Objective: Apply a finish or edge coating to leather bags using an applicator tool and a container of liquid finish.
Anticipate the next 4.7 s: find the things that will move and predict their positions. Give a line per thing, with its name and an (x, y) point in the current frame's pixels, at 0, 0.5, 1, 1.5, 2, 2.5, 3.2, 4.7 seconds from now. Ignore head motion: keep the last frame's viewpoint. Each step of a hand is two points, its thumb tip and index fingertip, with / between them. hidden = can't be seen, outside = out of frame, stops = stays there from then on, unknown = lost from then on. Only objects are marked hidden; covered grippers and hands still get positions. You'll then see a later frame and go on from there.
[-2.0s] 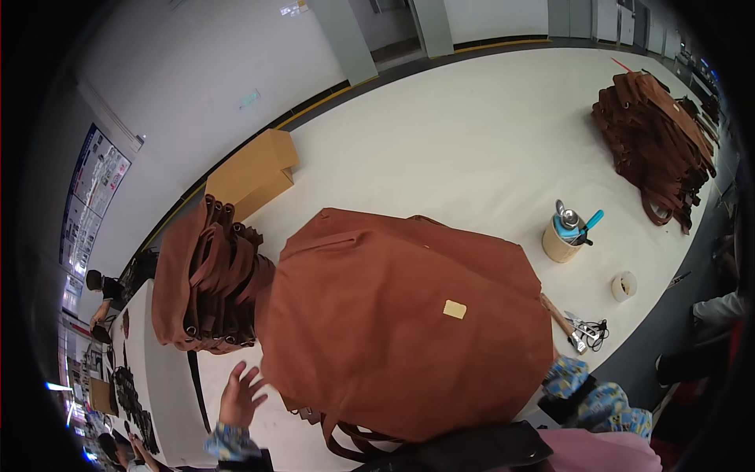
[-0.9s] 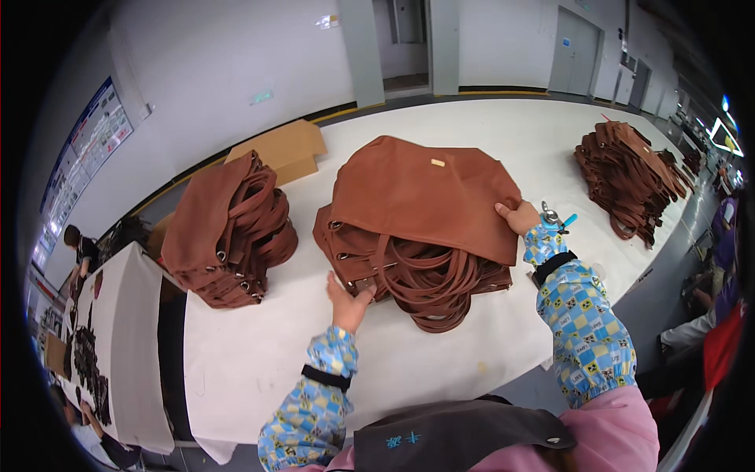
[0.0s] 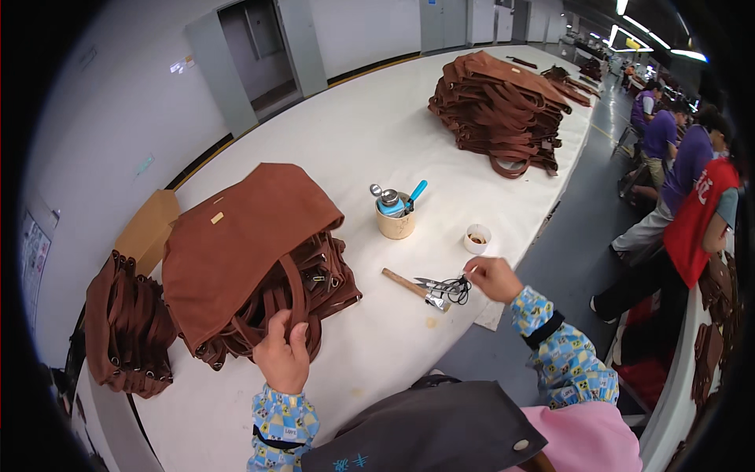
brown leather tote bag: (245, 245) (245, 245) (243, 242) (251, 296) (285, 331) (290, 334) (306, 335) (259, 365)
blue-handled applicator tool: (416, 194) (416, 194) (416, 194) (416, 194) (457, 179) (449, 179) (476, 179) (494, 231)
tan cup with blue dispenser bottle: (395, 217) (395, 217) (395, 217) (395, 217) (430, 196) (442, 209) (444, 216) (444, 216)
left hand: (299, 324)/(288, 316) (283, 352)/(281, 335) (279, 350)/(277, 341) (182, 375)/(164, 361) (241, 370)/(238, 368) (253, 371)/(248, 368) (283, 375)/(274, 374) (142, 396)/(134, 371)
right hand: (469, 275)/(468, 272) (439, 286)/(437, 285) (473, 287)/(473, 284) (419, 195)/(424, 205) (462, 172)/(463, 172) (446, 174)/(448, 177) (497, 163)/(487, 172) (486, 234)/(488, 230)

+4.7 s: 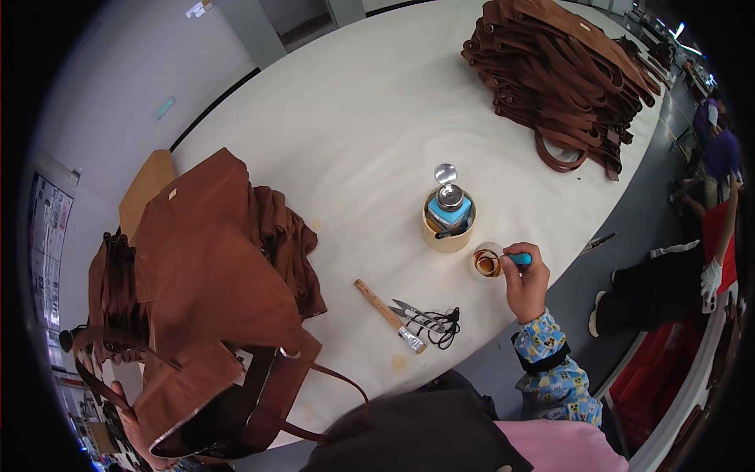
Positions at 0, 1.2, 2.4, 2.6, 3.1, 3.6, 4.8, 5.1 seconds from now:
brown leather tote bag: (224, 360) (250, 390) (256, 397) (255, 396) (255, 394) (255, 395) (259, 387) (259, 388)
blue-handled applicator tool: (514, 258) (325, 391) (303, 470) (301, 461) (303, 451) hidden (318, 438) (317, 439)
left hand: (119, 405)/(112, 380) (202, 427)/(213, 398) (304, 451)/(298, 435) (303, 448)/(296, 431) (302, 445)/(296, 430) (305, 446)/(296, 432) (304, 448)/(301, 422) (303, 449)/(300, 423)
right hand: (503, 258)/(509, 251) (327, 399)/(322, 381) outside/(334, 451) (314, 464)/(326, 437) (316, 449)/(326, 428) unknown

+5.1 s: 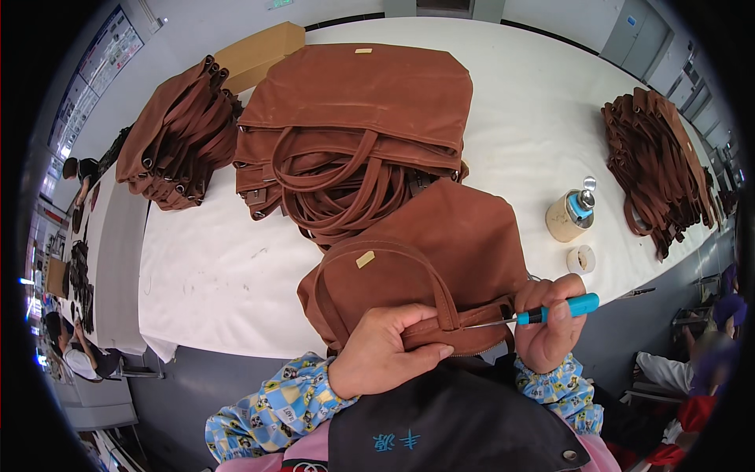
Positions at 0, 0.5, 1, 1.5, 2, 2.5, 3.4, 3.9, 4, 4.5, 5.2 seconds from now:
brown leather tote bag: (419, 267) (419, 268) (417, 266) (419, 266) (416, 265) (413, 268) (414, 266) (415, 268) (415, 268) (398, 266) (397, 290)
blue-handled applicator tool: (544, 314) (541, 317) (487, 306) (483, 302) (482, 294) (554, 276) (544, 309) (545, 289) (542, 290) (498, 275) (610, 227)
left hand: (445, 352)/(452, 319) (445, 353)/(453, 322) (443, 356)/(452, 326) (447, 338)/(450, 323) (443, 325)/(448, 316) (453, 346)/(451, 331) (454, 350)/(455, 327) (457, 346)/(452, 334) (457, 347)/(452, 333) (455, 336)/(455, 300) (410, 367)/(412, 344)
right hand: (559, 308)/(553, 299) (541, 312)/(541, 305) (457, 342)/(474, 318) (459, 327)/(471, 309) (461, 324)/(468, 301) (597, 293)/(554, 274) (568, 307)/(540, 299) (577, 266)/(542, 283) (573, 265)/(539, 281) (488, 280)/(492, 260) (631, 248)/(614, 216)

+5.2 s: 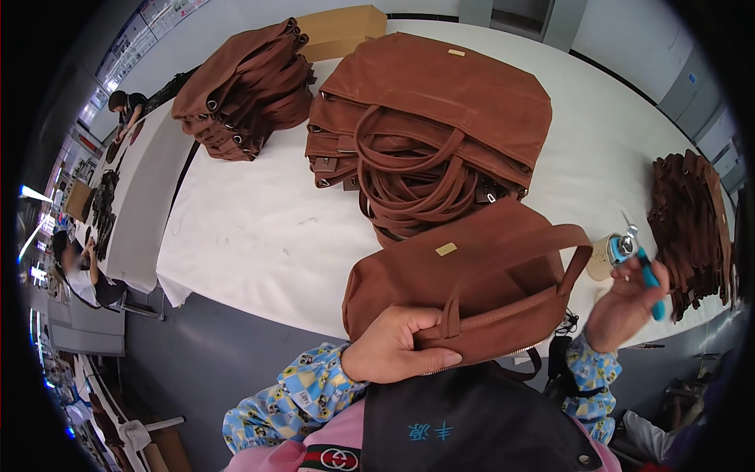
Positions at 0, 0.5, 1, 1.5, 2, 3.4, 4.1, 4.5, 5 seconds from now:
brown leather tote bag: (458, 286) (464, 275) (459, 277) (492, 274) (502, 274) (467, 278) stops
blue-handled applicator tool: (648, 271) (556, 345) (545, 348) (628, 328) (627, 314) (553, 341) stops
left hand: (453, 362)/(458, 340) (469, 357)/(452, 346) (468, 360)/(445, 348) (444, 346)/(441, 327) (441, 327)/(444, 302) (478, 361)/(460, 347) stops
right hand: (662, 293)/(652, 262) (547, 359)/(552, 331) (530, 361)/(536, 337) (628, 335)/(616, 323) (629, 302)/(623, 308) (540, 355)/(550, 331) stops

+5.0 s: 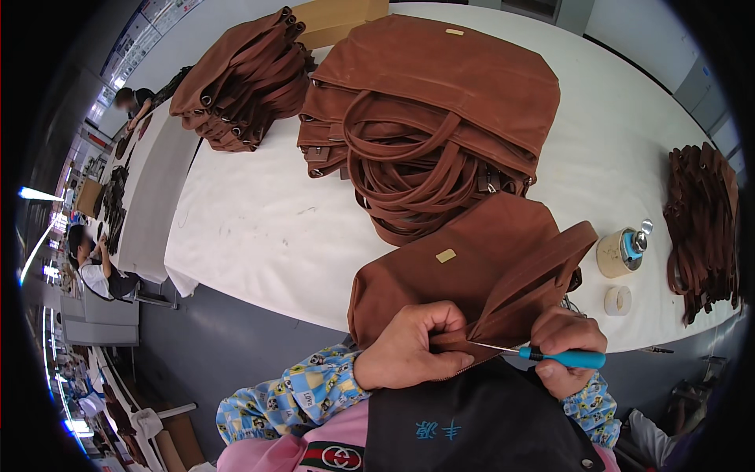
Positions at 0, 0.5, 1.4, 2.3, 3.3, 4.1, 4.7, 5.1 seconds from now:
brown leather tote bag: (461, 275) (462, 275) (479, 278) (467, 280) (467, 272) stops
blue-handled applicator tool: (549, 356) (545, 363) (633, 322) (584, 352) (535, 357) (550, 341) (547, 343) (544, 343)
left hand: (468, 365)/(450, 347) (467, 358)/(452, 342) (447, 340)/(443, 331) (458, 350)/(450, 344) (460, 352)/(453, 344) (459, 358)/(470, 334) stops
right hand: (529, 366)/(545, 345) (524, 373)/(542, 351) (637, 310)/(632, 317) (580, 371)/(582, 344) (517, 380)/(524, 349) (541, 358)/(541, 333) (534, 362)/(539, 335) (531, 365)/(537, 337)

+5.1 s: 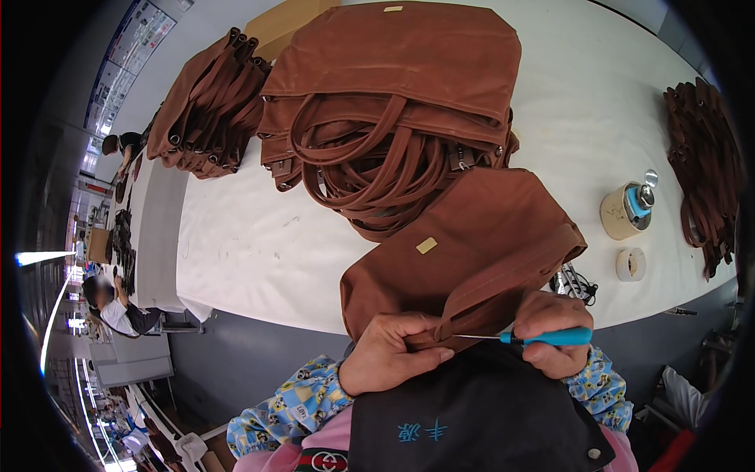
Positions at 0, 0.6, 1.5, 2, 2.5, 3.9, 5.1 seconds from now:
brown leather tote bag: (458, 257) (459, 257) (459, 257) (459, 229) (480, 188) (475, 237) (405, 238)
blue-handled applicator tool: (532, 337) (650, 315) (678, 365) outside (409, 458) hidden (541, 392)
metal-frame stool: hidden hidden hidden (437, 468) (402, 456) (456, 399) hidden
left hand: (445, 358)/(458, 329) (333, 223)/(338, 218) (360, 167)/(351, 158) (379, 274)/(392, 256) (420, 269)/(426, 243) (414, 298)/(410, 286) (329, 274)/(326, 266)
right hand: (518, 363)/(522, 331) (673, 320)/(654, 306) (680, 383)/(683, 356) (530, 469)/(528, 469) (403, 458)/(411, 456) (473, 375)/(473, 376) (540, 389)/(540, 389)

